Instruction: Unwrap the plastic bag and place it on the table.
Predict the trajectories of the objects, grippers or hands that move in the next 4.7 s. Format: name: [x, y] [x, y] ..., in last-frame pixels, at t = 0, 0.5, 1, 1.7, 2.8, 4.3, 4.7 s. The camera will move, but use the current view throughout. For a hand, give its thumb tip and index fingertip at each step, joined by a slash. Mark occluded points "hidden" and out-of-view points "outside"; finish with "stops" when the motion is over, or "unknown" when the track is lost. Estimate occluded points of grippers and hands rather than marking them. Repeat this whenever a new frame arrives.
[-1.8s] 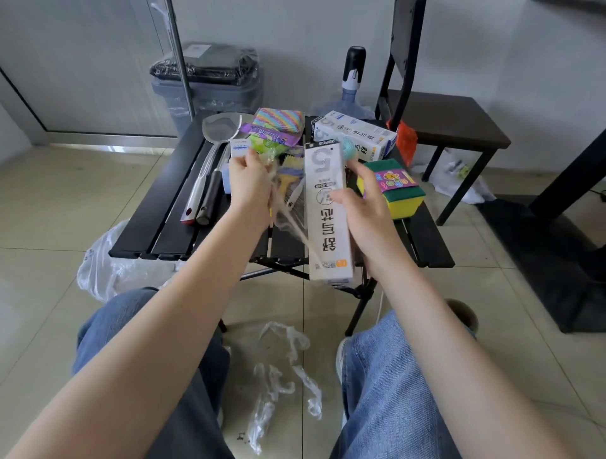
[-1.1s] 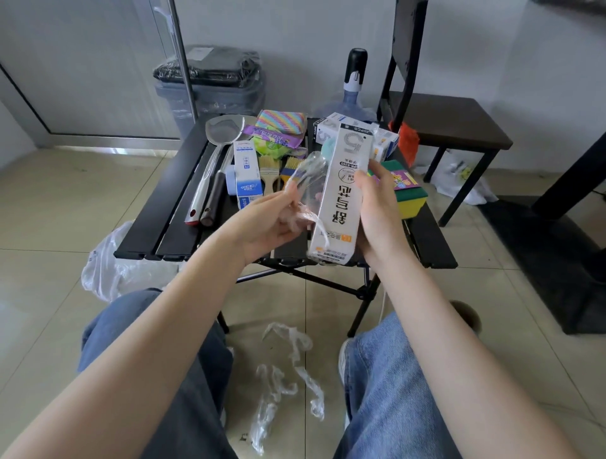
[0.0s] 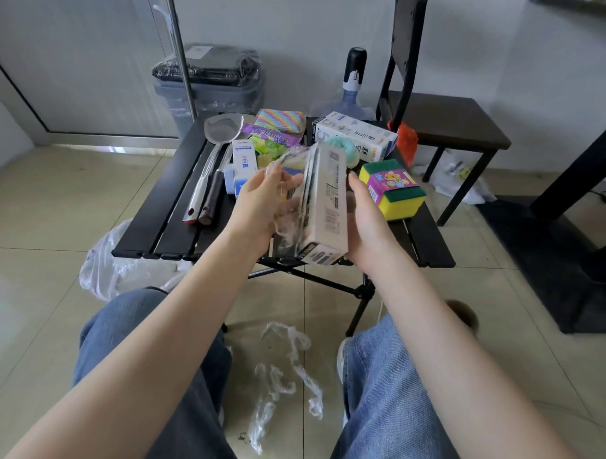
white printed carton: [324, 203] [322, 202] [318, 209] [314, 216] [330, 200] [325, 215] [326, 216]
clear plastic wrapper: [292, 199] [296, 195] [295, 206] [279, 182] [269, 174] [281, 272] [285, 224]
left hand: [280, 165]/[289, 180] [287, 167]/[295, 175] [288, 153]/[281, 166] [270, 136]/[275, 168] [234, 142]/[255, 152] [313, 222]/[315, 214] [286, 175]/[298, 182]
right hand: [340, 175]/[317, 188] [303, 200]/[325, 187] [310, 211]/[321, 172] [304, 214]/[306, 179] [332, 194]/[319, 173] [307, 198]/[324, 182] [304, 174]/[308, 162]

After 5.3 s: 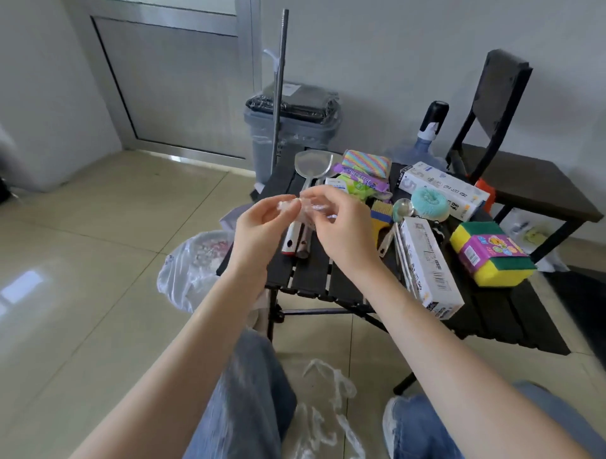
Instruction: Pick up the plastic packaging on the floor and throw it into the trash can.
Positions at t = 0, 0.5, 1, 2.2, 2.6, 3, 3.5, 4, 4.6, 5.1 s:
clear plastic wrapper: [303, 210] [204, 223] hidden [272, 381] [272, 381] [272, 381] [272, 381] [272, 381] [272, 381] [285, 382]
short clear plastic scrap: [352, 437] [352, 437] [352, 437] [343, 425] [346, 432] [344, 453] outside outside [349, 447] hidden
left hand: [296, 202]/[297, 198] [198, 217]/[185, 208] [203, 221]/[210, 209] [293, 450]/[293, 437] [296, 442]/[295, 435] outside/[296, 454] [305, 454]/[294, 434] [310, 425]/[310, 426] [320, 441]/[322, 411] [279, 390]/[291, 360]
right hand: [311, 209]/[301, 195] [216, 210]/[207, 207] [240, 214]/[224, 210] [351, 448]/[345, 432] [359, 449]/[353, 446] [343, 425]/[350, 443] [347, 458]/[338, 442] [338, 433]/[332, 419] [351, 421]/[354, 432] [345, 401]/[332, 381]

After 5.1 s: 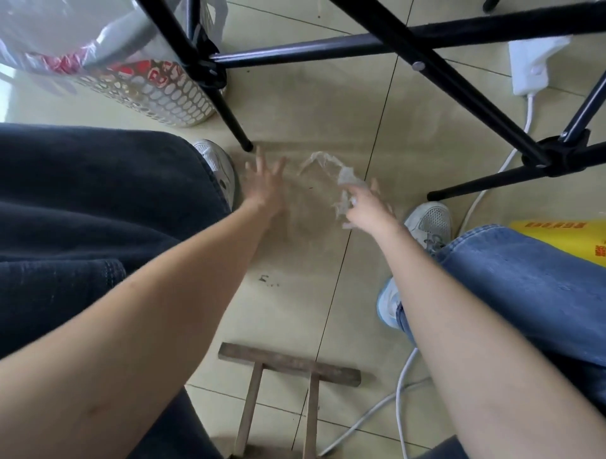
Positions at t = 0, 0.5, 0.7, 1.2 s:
clear plastic wrapper: [265, 187] [283, 193] [292, 196] hidden
curved clear plastic strip: [341, 176] [322, 195] [325, 208] [257, 130]
left hand: [263, 193]/[281, 154] [270, 186]/[276, 184] [283, 188]/[298, 187] [292, 123]/[305, 122]
right hand: [353, 212]/[340, 184] [337, 206]/[327, 195] [338, 209]/[334, 204] [290, 111]/[282, 131]

